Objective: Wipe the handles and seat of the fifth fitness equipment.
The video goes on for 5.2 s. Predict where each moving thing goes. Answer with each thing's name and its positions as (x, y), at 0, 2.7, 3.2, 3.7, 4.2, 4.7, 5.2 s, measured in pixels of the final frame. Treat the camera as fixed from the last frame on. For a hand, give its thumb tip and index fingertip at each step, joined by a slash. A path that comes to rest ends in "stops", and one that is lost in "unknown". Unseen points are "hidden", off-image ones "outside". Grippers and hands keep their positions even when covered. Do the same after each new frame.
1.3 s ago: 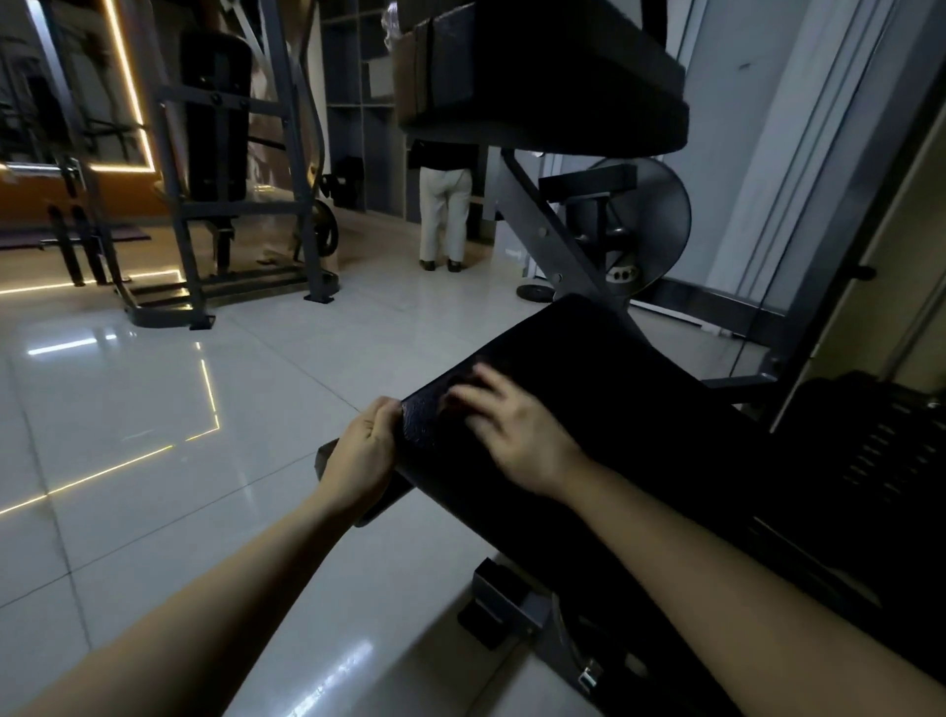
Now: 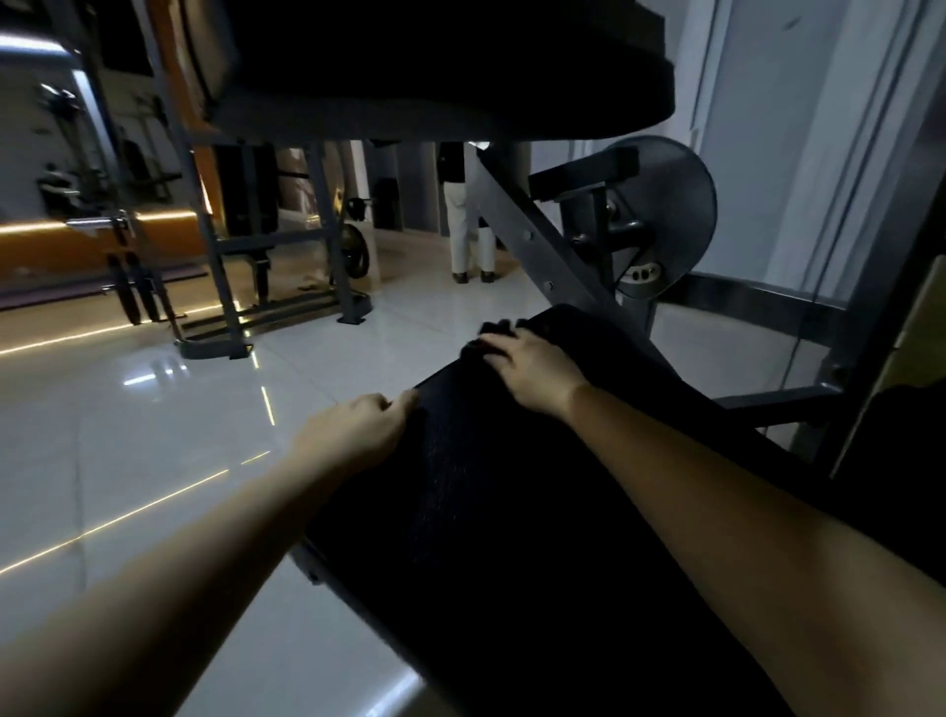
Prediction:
dark cleaning cloth: (494, 346) (450, 445) (627, 386) (408, 524) (491, 498) (617, 494) (740, 653)
right hand: (490, 354)/(484, 336) (399, 508)/(408, 463) (630, 405)/(635, 381) (429, 584)/(408, 521) (470, 559)/(468, 506) (628, 534)/(633, 494) (710, 686)/(712, 612)

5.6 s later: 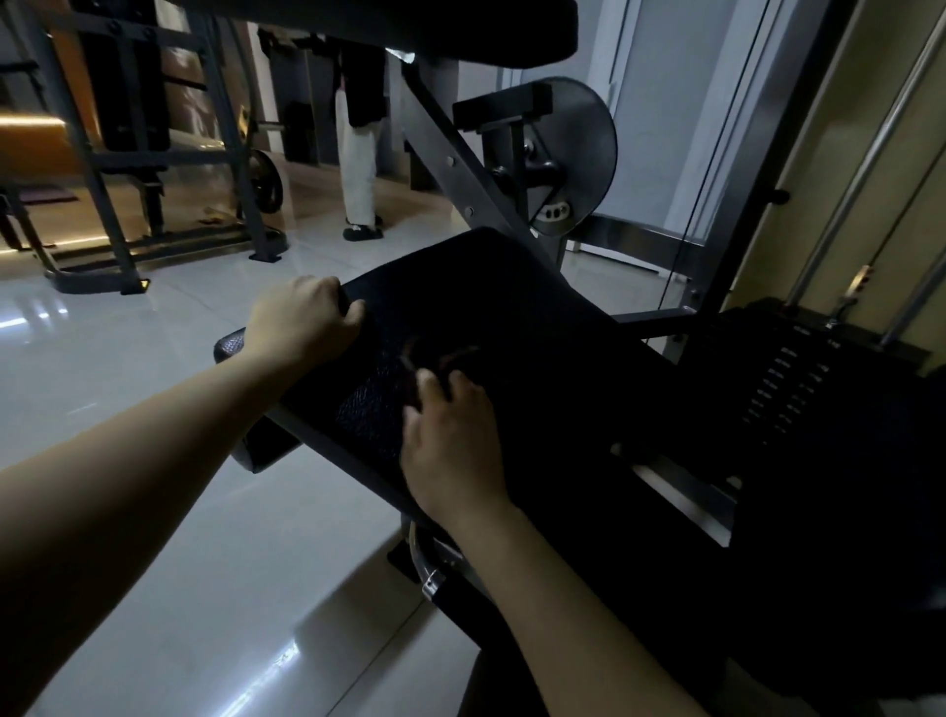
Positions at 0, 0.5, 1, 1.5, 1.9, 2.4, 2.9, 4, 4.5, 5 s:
dark cleaning cloth: (440, 370) (640, 554) (519, 476) (584, 498) (606, 502) (447, 361) (439, 340) (440, 312) (571, 331) (676, 366)
left hand: (362, 300)/(332, 311) (459, 376)/(450, 346) (448, 367)/(451, 347) (453, 375)/(449, 356) (452, 375)/(448, 352) (409, 344)/(410, 334) (414, 344)/(409, 338) (418, 292)/(414, 286) (431, 295)/(417, 304) (436, 300)/(419, 301)
right hand: (415, 411)/(431, 375) (612, 577)/(612, 534) (503, 516)/(507, 464) (552, 522)/(569, 477) (589, 541)/(592, 483) (432, 418)/(423, 390) (450, 389)/(439, 365) (448, 350)/(437, 326) (546, 341)/(557, 326) (654, 382)/(667, 379)

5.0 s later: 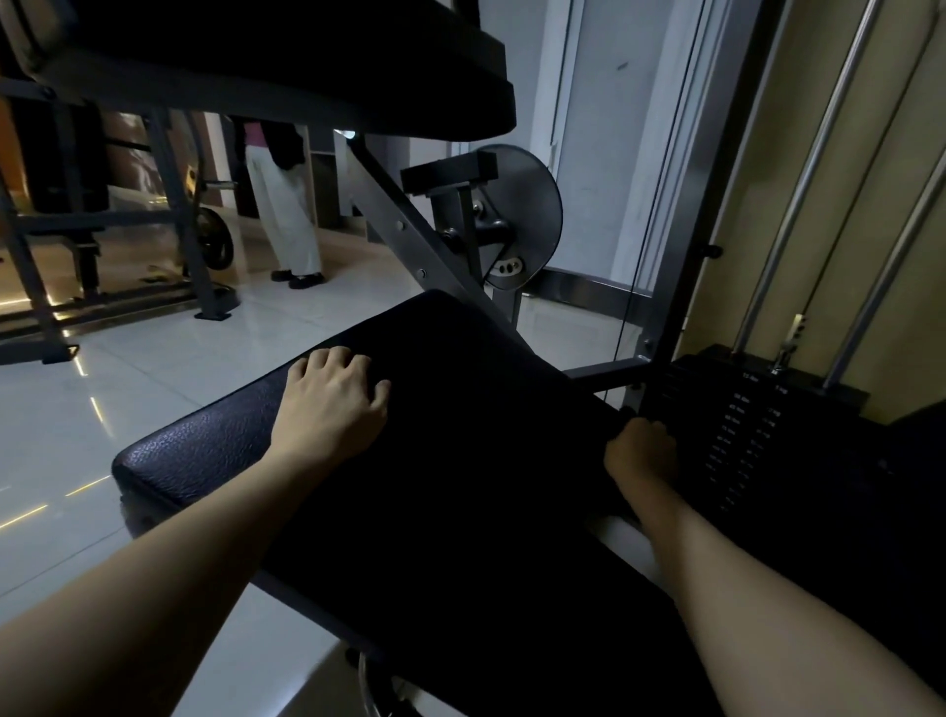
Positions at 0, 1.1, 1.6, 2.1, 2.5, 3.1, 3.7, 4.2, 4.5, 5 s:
dark cleaning cloth: (639, 426) (594, 387) (670, 420) (494, 383) (560, 387) (690, 466) (598, 391) (504, 350) (559, 365) (414, 357)
left hand: (384, 378)/(367, 378) (453, 395)/(429, 365) (451, 392)/(429, 369) (448, 392)/(427, 373) (445, 393)/(428, 370) (447, 396)/(426, 382) (452, 398)/(426, 378) (447, 399)/(430, 368) (448, 401)/(429, 374) (440, 408)/(426, 403)
right hand: (619, 444)/(631, 439) (589, 398)/(592, 396) (660, 422)/(663, 424) (499, 364)/(495, 367) (561, 399)/(565, 399) (669, 467)/(688, 477) (596, 402)/(595, 404) (495, 368)/(496, 351) (544, 374)/(552, 367) (431, 370)/(414, 361)

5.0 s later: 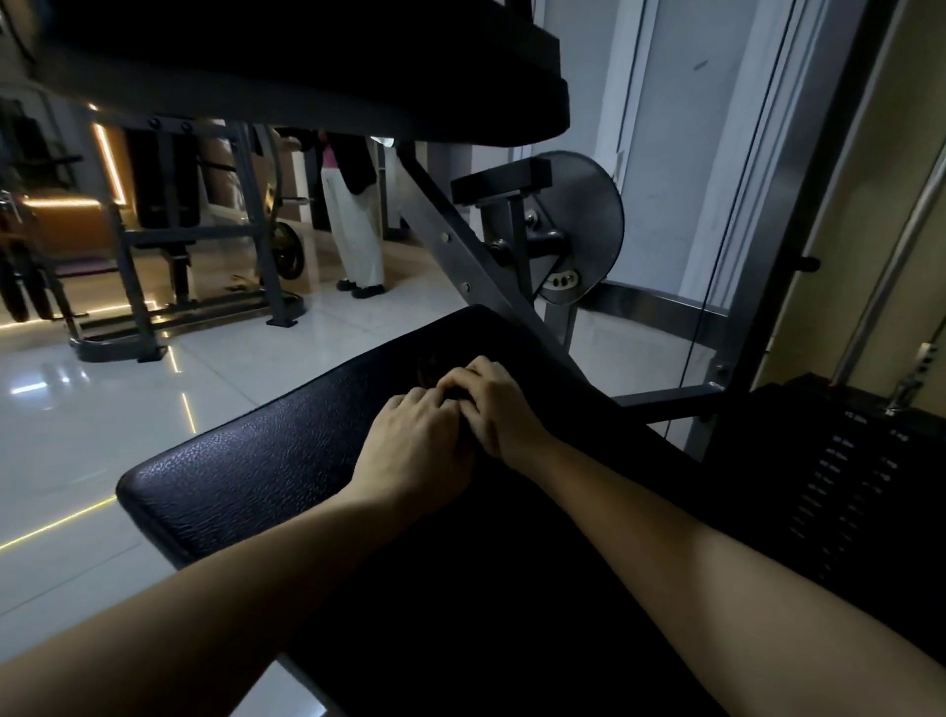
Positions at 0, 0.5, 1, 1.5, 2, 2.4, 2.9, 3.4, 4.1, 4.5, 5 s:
dark cleaning cloth: (443, 378) (534, 345) (476, 317) (365, 369) (382, 393) (397, 348) (469, 375) (286, 478) (375, 640) outside (349, 706)
left hand: (465, 439)/(452, 431) (356, 415)/(327, 395) (358, 409)/(333, 376) (348, 405)/(323, 375) (323, 387)/(313, 392) (322, 382)/(316, 388) (302, 358)/(305, 386) (185, 409)/(216, 437) (169, 439)/(178, 448) (272, 562)/(250, 555) (271, 684)/(314, 696)
right hand: (461, 394)/(444, 383) (532, 368)/(532, 362) (472, 335)/(468, 321) (391, 382)/(364, 366) (432, 390)/(460, 385) (406, 335)/(431, 330) (478, 394)/(473, 358) (189, 540)/(235, 539) (375, 679)/(391, 658) outside outside

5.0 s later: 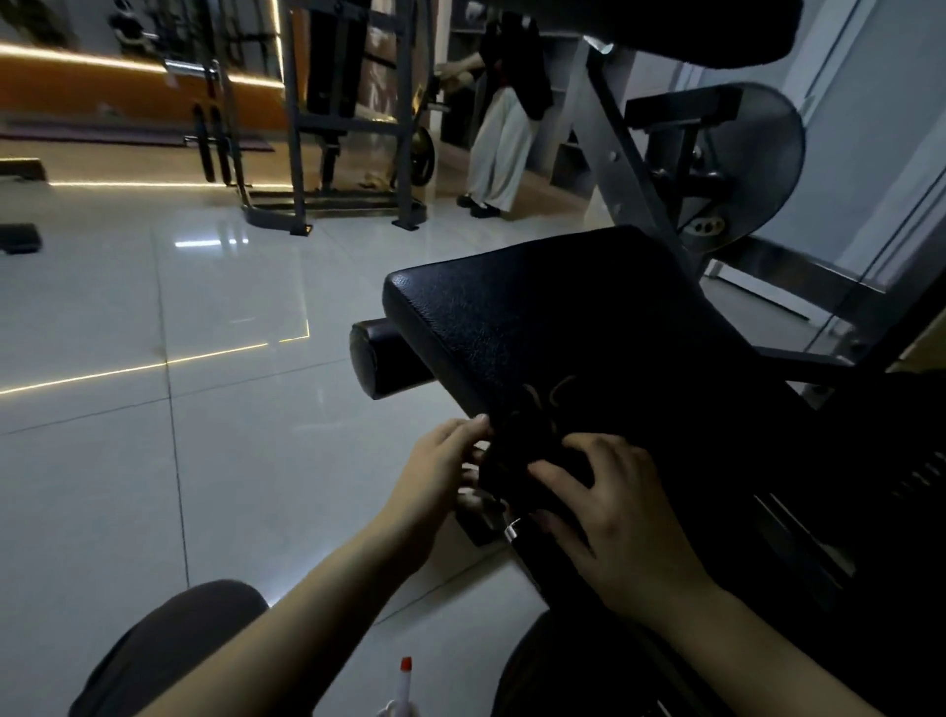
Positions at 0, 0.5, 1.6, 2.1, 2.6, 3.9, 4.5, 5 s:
dark cleaning cloth: (529, 444) (379, 296) (395, 313) (447, 320) (425, 327) (553, 529) (485, 476) (529, 500)
left hand: (485, 416)/(498, 440) (345, 275)/(380, 282) (409, 327)/(383, 314) (416, 301)/(401, 312) (421, 330)/(393, 316) (537, 498)/(557, 507) unknown
right hand: (546, 501)/(540, 463) (376, 285)/(380, 277) (586, 374)/(570, 361) (587, 376)/(571, 362) (579, 375)/(569, 361) (561, 546)/(553, 477) (508, 537)/(504, 466) (544, 509)/(542, 525)

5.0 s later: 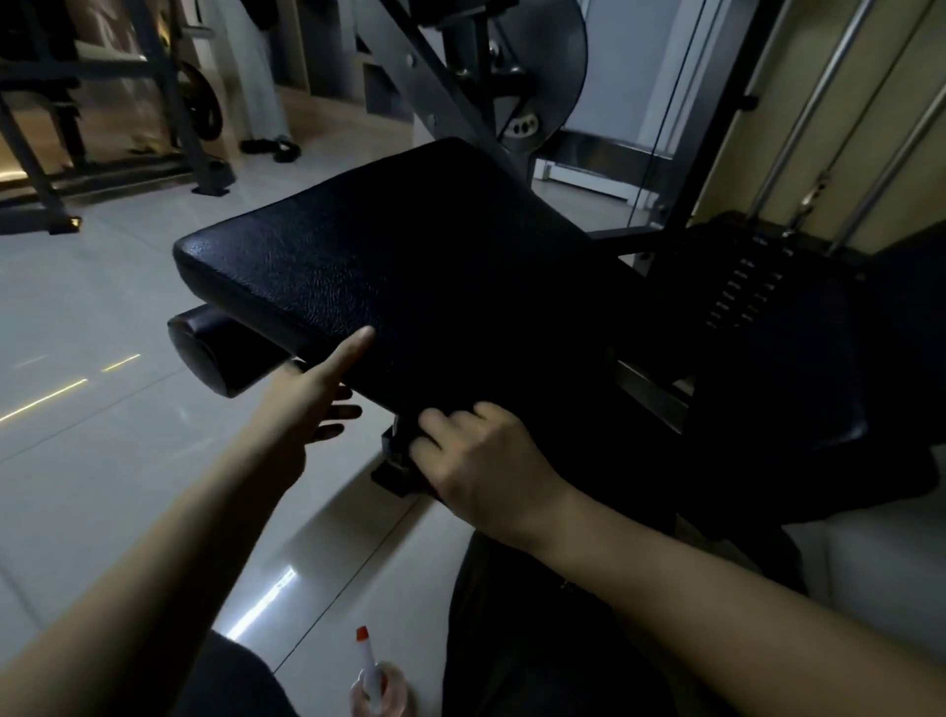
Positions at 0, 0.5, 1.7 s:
dark cleaning cloth: (420, 441) (418, 440) (601, 547)
right hand: (436, 443)/(439, 458) (426, 460)/(428, 447) (582, 557)/(598, 519)

